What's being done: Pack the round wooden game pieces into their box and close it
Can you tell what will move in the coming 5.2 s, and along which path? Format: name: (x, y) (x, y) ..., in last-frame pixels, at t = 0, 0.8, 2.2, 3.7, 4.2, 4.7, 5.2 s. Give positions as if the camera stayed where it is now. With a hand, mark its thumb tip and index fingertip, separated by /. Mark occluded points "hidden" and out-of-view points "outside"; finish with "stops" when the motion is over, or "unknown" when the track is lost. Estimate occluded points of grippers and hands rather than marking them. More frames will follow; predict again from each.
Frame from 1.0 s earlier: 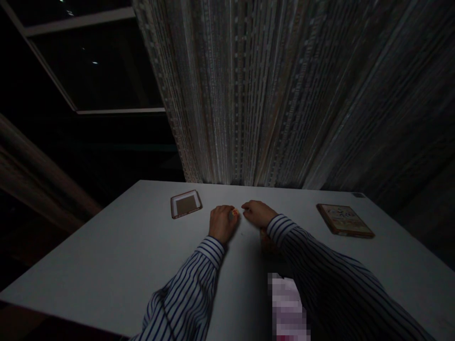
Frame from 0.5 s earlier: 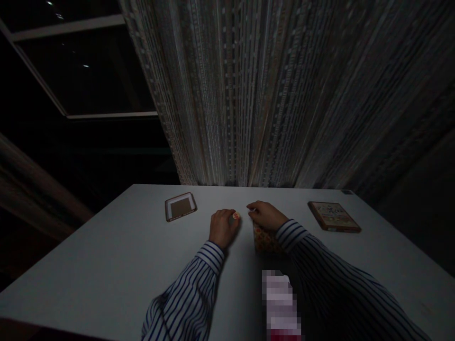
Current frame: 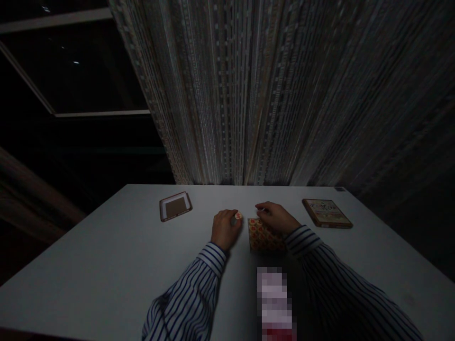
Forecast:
round wooden game piece: (238, 216) (248, 218) (267, 213) (269, 206) stops
left hand: (240, 218)/(239, 212) (249, 221)/(249, 214) (267, 213)/(267, 209) (270, 211)/(269, 206) (271, 207)/(271, 204) stops
right hand: (258, 213)/(254, 207) (270, 215)/(266, 210) (278, 208)/(271, 204) (274, 207)/(268, 205) (274, 207)/(270, 205) (275, 209)/(271, 206) (275, 212)/(269, 206)

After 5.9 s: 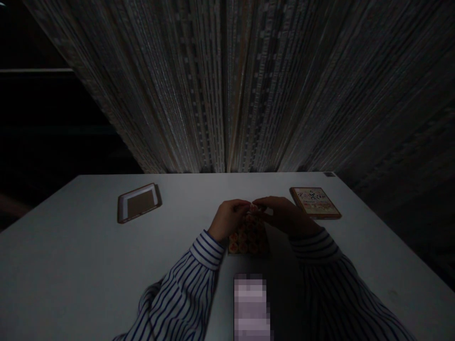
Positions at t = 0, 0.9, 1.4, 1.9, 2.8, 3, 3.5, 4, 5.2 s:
left hand: (250, 206)/(255, 206) (238, 208)/(241, 205) (237, 211)/(239, 207) (236, 211)/(239, 208) (236, 211)/(240, 208) (237, 211)/(239, 208) (237, 212)/(240, 208) (237, 212)/(240, 209) (227, 230)/(230, 227)
right hand: (255, 212)/(249, 209) (260, 217)/(257, 214) (261, 219)/(256, 216) (261, 220)/(256, 217) (263, 218)/(258, 217) (263, 218)/(257, 216) (263, 218)/(258, 216) (261, 215)/(255, 213) (269, 247)/(265, 238)

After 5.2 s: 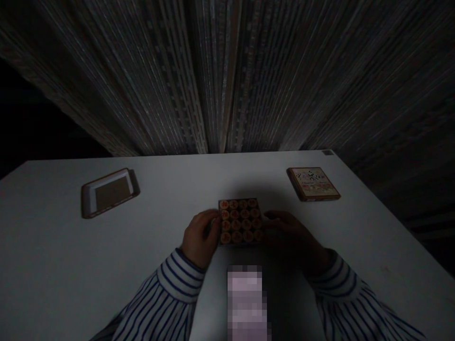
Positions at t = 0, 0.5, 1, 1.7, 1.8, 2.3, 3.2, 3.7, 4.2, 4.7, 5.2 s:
left hand: (217, 220)/(221, 215) (218, 220)/(221, 217) (218, 220)/(221, 217) (218, 221)/(221, 216) (218, 221)/(221, 216) (218, 221)/(222, 216) (218, 221)/(222, 217) (218, 221)/(221, 217) (218, 221)/(221, 218) (219, 222)/(221, 214) (226, 250)/(223, 206)
right hand: (264, 235)/(260, 225) (264, 237)/(258, 226) (264, 229)/(260, 220) (262, 226)/(257, 221) (262, 226)/(257, 221) (265, 221)/(260, 214) (262, 215)/(256, 210) (262, 216)/(257, 210) (260, 224)/(258, 219) (265, 220)/(261, 213) (265, 220)/(255, 212)

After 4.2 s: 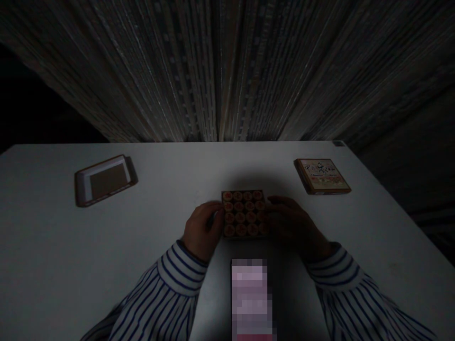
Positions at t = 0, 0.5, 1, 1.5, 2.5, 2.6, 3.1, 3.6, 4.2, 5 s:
left hand: (221, 213)/(224, 209) (222, 214)/(224, 206) (229, 243)/(227, 197) (226, 238)/(226, 200) (223, 235)/(224, 199) stops
right hand: (266, 217)/(263, 211) (271, 213)/(267, 205) (271, 213)/(260, 204) (269, 215)/(259, 203) (266, 215)/(255, 203) (265, 214)/(255, 202) (261, 205)/(254, 200) (261, 205)/(254, 201) (261, 213)/(257, 208) (261, 213)/(257, 211)

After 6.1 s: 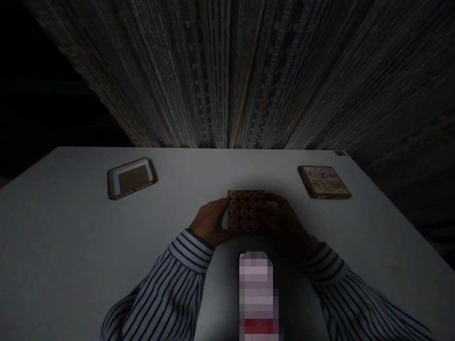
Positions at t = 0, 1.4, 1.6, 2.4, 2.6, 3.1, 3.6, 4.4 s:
left hand: (231, 231)/(234, 198) (231, 231)/(232, 197) (231, 231)/(232, 197) (229, 230)/(230, 196) (231, 230)/(229, 197) (194, 220)/(197, 220) (149, 228)/(159, 229) (107, 227)/(116, 217)
right hand: (258, 215)/(255, 209) (267, 208)/(261, 198) (266, 208)/(261, 198) (265, 207)/(259, 199) (266, 208)/(259, 199) (277, 206)/(274, 207) (245, 202)/(250, 217) (192, 191)/(190, 197)

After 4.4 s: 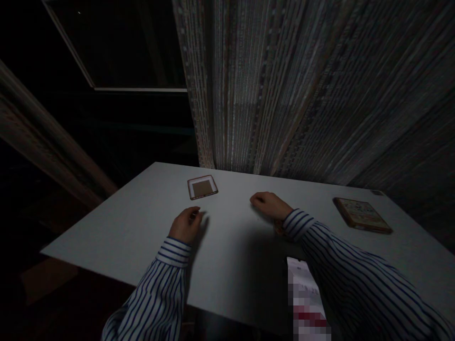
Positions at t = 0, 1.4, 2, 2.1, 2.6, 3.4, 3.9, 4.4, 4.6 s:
shallow box lid with white and brown interior: (203, 187) (203, 187) (202, 188) (203, 188) (202, 186) (209, 183) (223, 183) (237, 184) (244, 184)
left hand: (202, 213)/(200, 210) (192, 195)/(190, 192) (191, 195)/(190, 191) (190, 195)/(189, 191) (189, 194)/(187, 191) (197, 195)/(194, 190) (210, 196)/(208, 188) (224, 194)/(221, 187) (230, 194)/(227, 187)
right hand: (253, 200)/(249, 205) (218, 189)/(218, 194) (216, 189)/(216, 194) (216, 189)/(215, 194) (217, 188)/(215, 193) (227, 187)/(224, 189) (242, 188)/(238, 188) (258, 190)/(253, 189) (265, 191)/(261, 190)

